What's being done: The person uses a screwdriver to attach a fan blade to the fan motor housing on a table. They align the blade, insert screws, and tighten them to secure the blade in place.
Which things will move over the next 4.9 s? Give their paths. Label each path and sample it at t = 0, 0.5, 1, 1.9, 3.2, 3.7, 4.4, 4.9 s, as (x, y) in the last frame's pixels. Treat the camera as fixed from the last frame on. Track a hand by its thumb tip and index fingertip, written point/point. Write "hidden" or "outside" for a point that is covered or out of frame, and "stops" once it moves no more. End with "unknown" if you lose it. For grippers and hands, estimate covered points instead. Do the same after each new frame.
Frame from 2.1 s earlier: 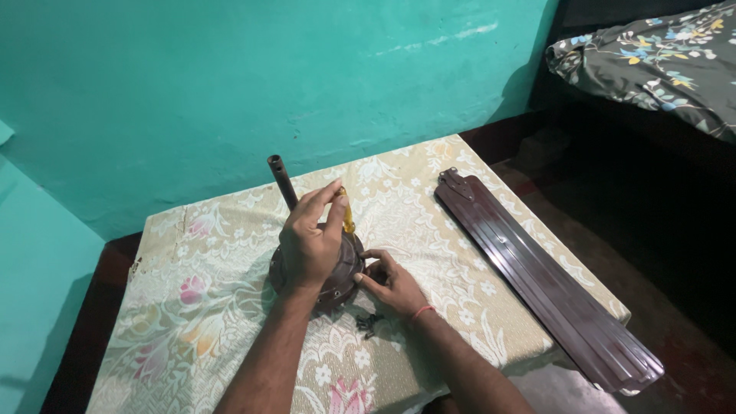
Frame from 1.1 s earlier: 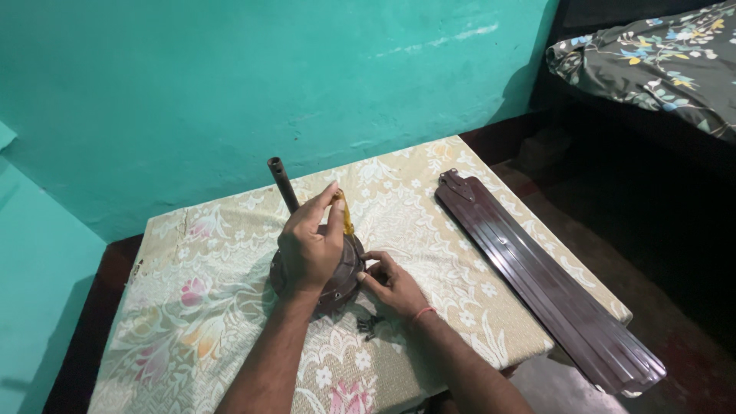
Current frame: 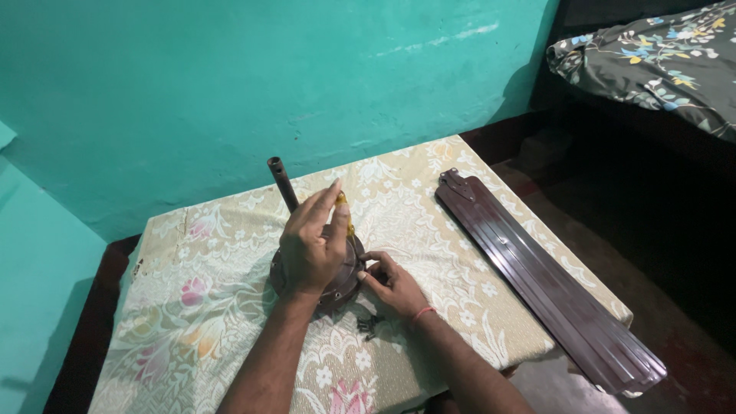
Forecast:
yellow-handled screwdriver: (348, 224) (348, 224) (345, 224) (318, 221) (316, 220) (313, 218) (308, 222) (303, 224)
left hand: (344, 206)/(338, 181) (345, 204)/(337, 183) (345, 203)/(333, 185) (317, 196)/(305, 183) (313, 191)/(301, 178) (312, 190)/(300, 177) (305, 192)/(295, 178) (302, 193)/(293, 177)
right hand: (360, 276)/(363, 260) (359, 276)/(363, 259) (361, 273)/(363, 258) (362, 266)/(363, 261) (369, 301)/(372, 302) (367, 243)/(360, 255) (365, 258)/(362, 255) (359, 266)/(366, 249)

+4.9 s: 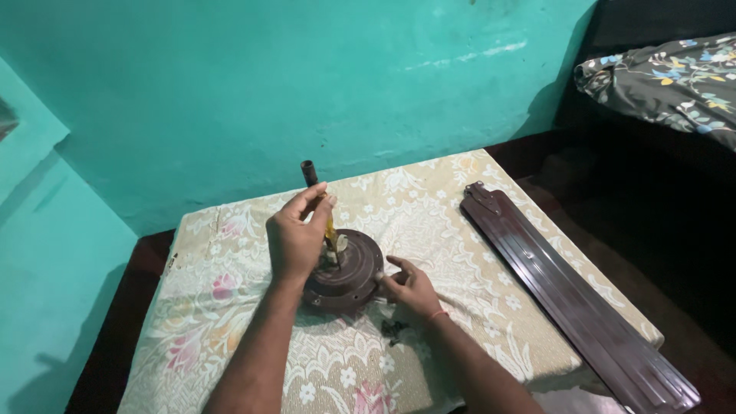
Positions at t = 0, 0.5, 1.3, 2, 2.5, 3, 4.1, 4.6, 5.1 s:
yellow-handled screwdriver: (330, 231) (327, 231) (324, 223) (333, 224) (356, 230) (360, 231) (365, 226) (367, 223) (366, 229)
left hand: (330, 200)/(322, 185) (328, 201)/(320, 185) (328, 203)/(321, 186) (325, 202)/(317, 181) (353, 214)/(345, 194) (354, 214)/(353, 192) (361, 209)/(364, 188) (364, 208)/(367, 184) (370, 215)/(362, 190)

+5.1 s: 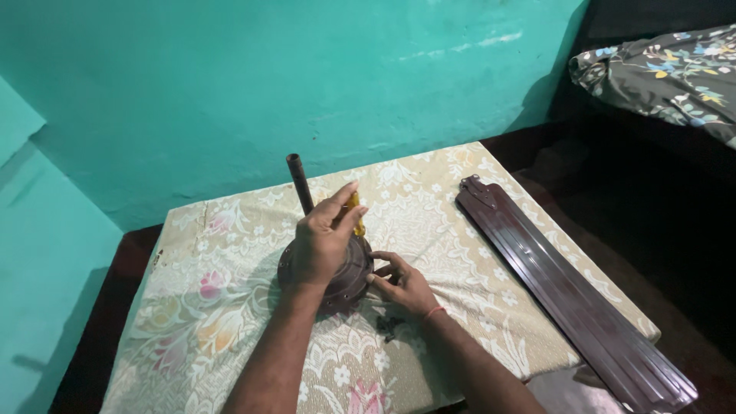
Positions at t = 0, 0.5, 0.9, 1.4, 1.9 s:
left hand: (362, 210)/(355, 184) (360, 208)/(356, 184) (353, 204)/(351, 186) (347, 201)/(347, 182) (353, 204)/(348, 186)

